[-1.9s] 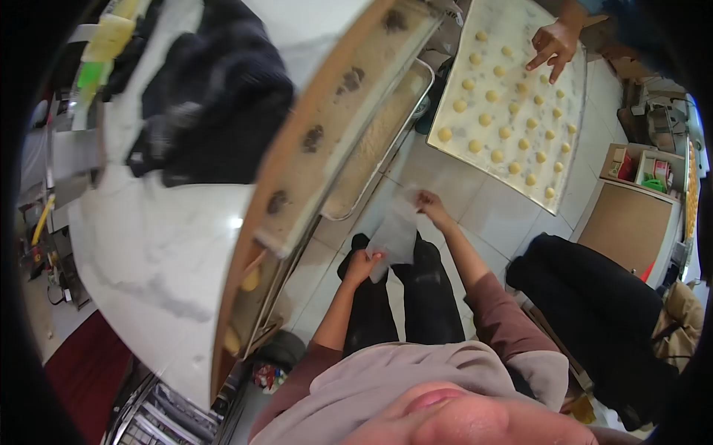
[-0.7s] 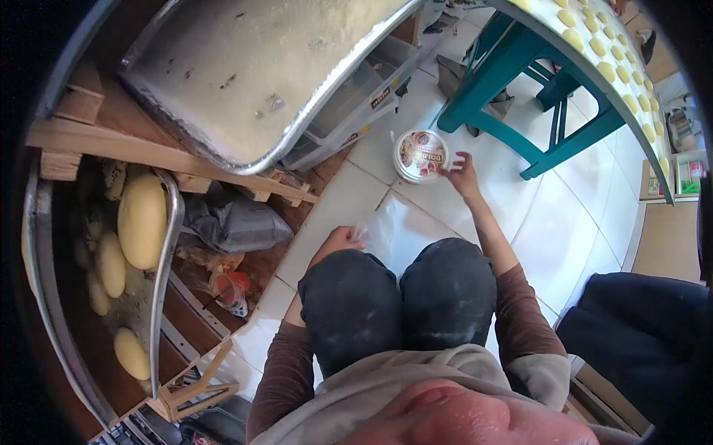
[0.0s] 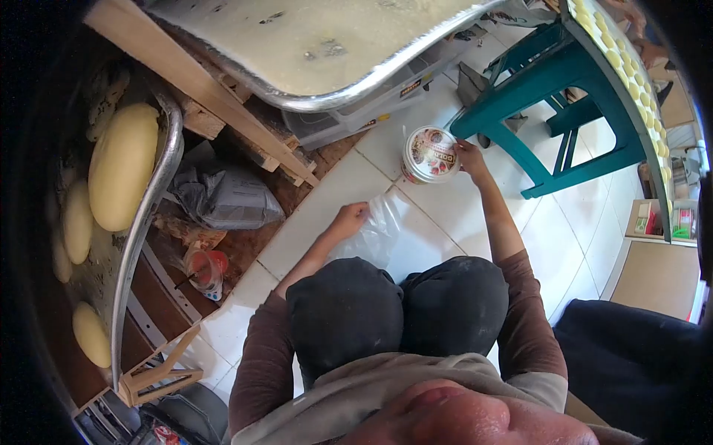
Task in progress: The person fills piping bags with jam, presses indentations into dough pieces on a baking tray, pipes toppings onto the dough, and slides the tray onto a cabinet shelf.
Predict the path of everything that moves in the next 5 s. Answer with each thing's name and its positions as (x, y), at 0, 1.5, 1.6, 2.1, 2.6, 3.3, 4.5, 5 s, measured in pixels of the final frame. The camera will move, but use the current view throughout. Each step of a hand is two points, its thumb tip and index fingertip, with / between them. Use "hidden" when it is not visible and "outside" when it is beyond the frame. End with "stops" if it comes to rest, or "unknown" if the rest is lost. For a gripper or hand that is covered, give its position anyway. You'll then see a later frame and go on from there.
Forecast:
clear plastic piping bag: (374, 231) hidden hidden hidden hidden hidden (372, 247) (386, 250)
white jam tub: (428, 158) (419, 166) (419, 166) (419, 166) (421, 164) (432, 172) (410, 182) (410, 182)
round printed tub lid: (432, 152) (422, 164) (422, 164) (422, 164) (424, 160) (436, 169) (465, 177) (461, 178)
left hand: (365, 215)/(370, 214) (323, 227)/(321, 214) (321, 226)/(319, 213) (334, 230)/(335, 224) (388, 157)/(396, 159) (408, 187)/(410, 178) (368, 227)/(371, 221) (368, 206)/(369, 199)
right hand: (456, 145)/(453, 143) (598, 4)/outside (601, 8)/outside unknown

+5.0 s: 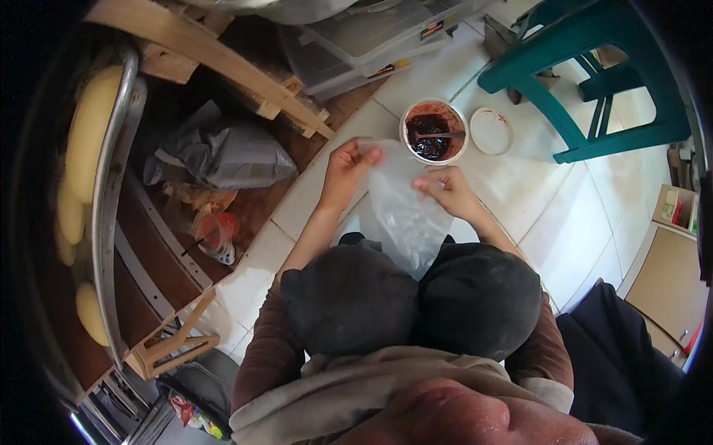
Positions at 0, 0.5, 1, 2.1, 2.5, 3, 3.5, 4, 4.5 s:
clear plastic piping bag: (401, 206) (381, 209) (391, 213) (395, 194) (345, 172) (376, 197) (383, 194) (395, 192) (394, 221)
left hand: (380, 155)/(381, 147) (373, 175)/(378, 184) (385, 197)/(387, 186) (376, 201)/(377, 202) (317, 166)/(324, 164) (357, 174)/(366, 179) (350, 177)/(357, 180) (362, 200)/(372, 181) (412, 237)/(418, 219)
right hand: (417, 192)/(418, 190) (407, 197)/(406, 195) (404, 204)/(395, 196) (426, 161)/(421, 165) (416, 187)/(411, 198) (396, 194)/(397, 194) (410, 182)/(402, 185) (425, 179)/(418, 185) (403, 190)/(407, 198)

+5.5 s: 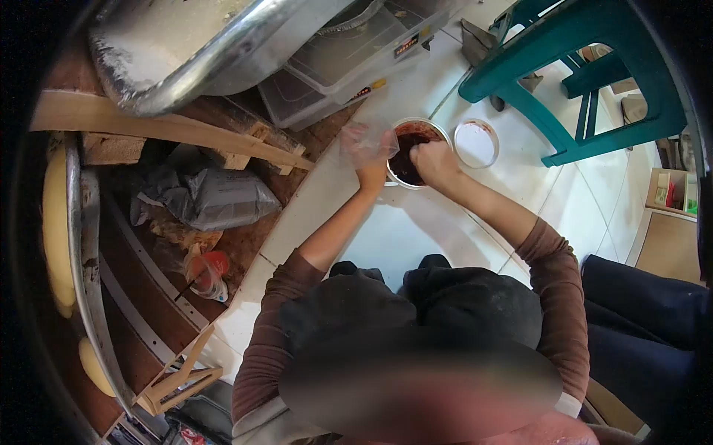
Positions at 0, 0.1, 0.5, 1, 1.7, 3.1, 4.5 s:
clear plastic piping bag: (369, 145) (370, 146) (369, 145) (361, 174) (363, 192) (324, 179) (354, 174)
metal spoon: (413, 154) (411, 158) (424, 160) (435, 145) (380, 189) (434, 149) (363, 191)
left hand: (387, 137)/(369, 137) (389, 137)/(371, 137) (389, 137)/(373, 137) (381, 169)/(376, 161) (383, 191)/(383, 179) (338, 187)/(331, 172) (373, 192)/(357, 158)
right hand: (420, 160)/(422, 161) (420, 166)/(421, 165) (433, 164)/(432, 162) (467, 150)/(462, 149) (407, 203)/(398, 193) (462, 152)/(467, 155) (395, 198)/(387, 192)

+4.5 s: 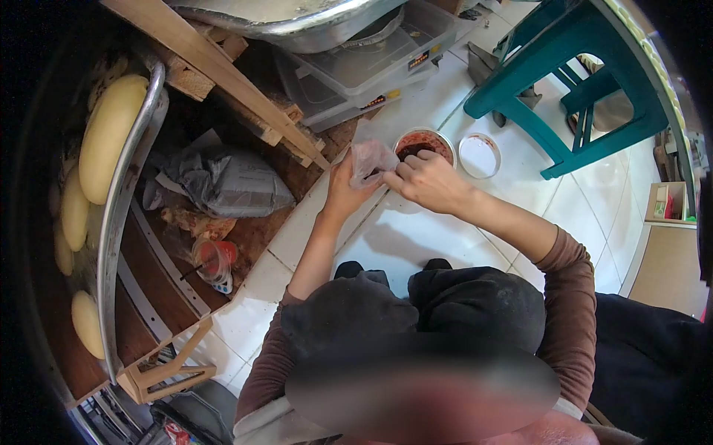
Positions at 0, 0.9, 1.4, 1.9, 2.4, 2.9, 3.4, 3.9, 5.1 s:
clear plastic piping bag: (371, 161) (371, 174) (341, 178) (328, 175) (329, 174) (339, 171) (365, 151) (571, 107) hidden
white jam tub: (424, 150) (424, 150) (424, 150) (424, 150) (424, 150) (421, 149) (426, 123) (448, 101) (448, 101)
round printed tub lid: (479, 156) (479, 156) (479, 156) (480, 154) (424, 157) (419, 149) (423, 122) (445, 102) (445, 102)
metal spoon: (379, 174) (409, 169) (417, 154) (425, 158) hidden hidden hidden hidden hidden
left hand: (387, 179)/(374, 146) (368, 180)/(371, 171) (353, 182)/(349, 179) (343, 176)/(340, 170) (346, 174)/(344, 168) (352, 170)/(353, 166) (383, 168)/(384, 167) (577, 148)/(559, 121) unknown
right hand: (406, 183)/(400, 176) (446, 187)/(445, 183) (423, 158)/(427, 157) (501, 156)/(507, 157) (426, 188)/(432, 178) (403, 168)/(416, 127) (420, 123)/(440, 97) (612, 142)/(603, 153) unknown

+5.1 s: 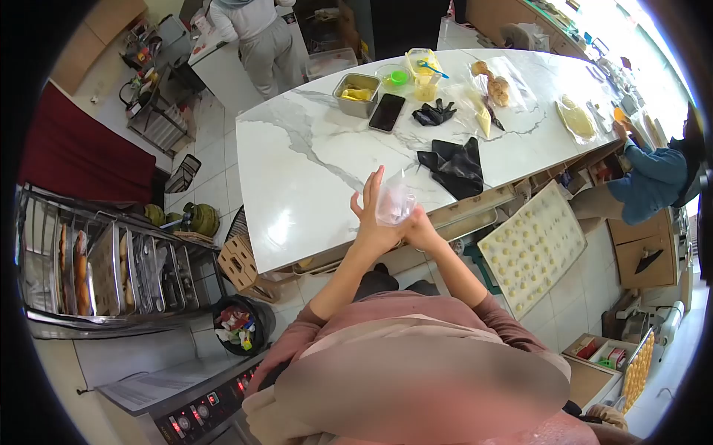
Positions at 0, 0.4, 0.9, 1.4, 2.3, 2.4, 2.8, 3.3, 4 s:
clear plastic piping bag: (396, 204) (347, 182) (485, 121) (494, 118) stops
metal baking tray of large dough buns: (358, 242) (358, 242) (358, 242) (358, 242) (359, 290) (361, 301) (369, 337) (352, 392) (304, 237)
left hand: (403, 198)/(391, 186) (366, 148)/(376, 169) (361, 264)/(370, 274) (337, 275)/(338, 270) (366, 335)/(376, 331) (368, 349)/(376, 345) (391, 401)/(400, 399) outside (304, 334)/(312, 332)
right hand: (390, 226)/(384, 204) (376, 204)/(367, 202) (491, 136)/(498, 127) (418, 260)/(416, 260) (399, 258)/(392, 259) (403, 261)/(397, 261) (420, 312)/(413, 312) (405, 360)/(392, 360) (352, 185)/(345, 186)

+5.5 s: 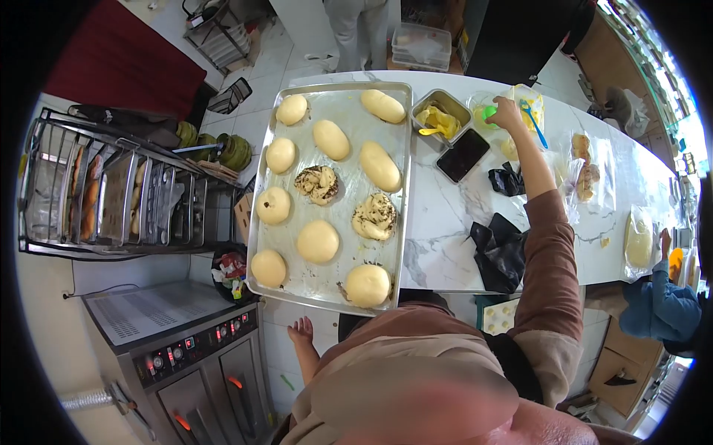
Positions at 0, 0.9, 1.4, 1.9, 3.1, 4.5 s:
small green plastic cup: (490, 113) (473, 76) (253, 149) (258, 156) (261, 157) (274, 108)
left hand: (286, 326)/(296, 320) (288, 299)/(294, 299) (286, 307)/(290, 307) (290, 306)/(294, 306) (287, 302)/(291, 303) (284, 301)/(288, 302)
right hand: (488, 120)/(495, 106) (466, 83)/(479, 71) (254, 157)/(253, 140) (262, 164)/(258, 150) (263, 165)/(264, 148) (275, 117)/(277, 100)

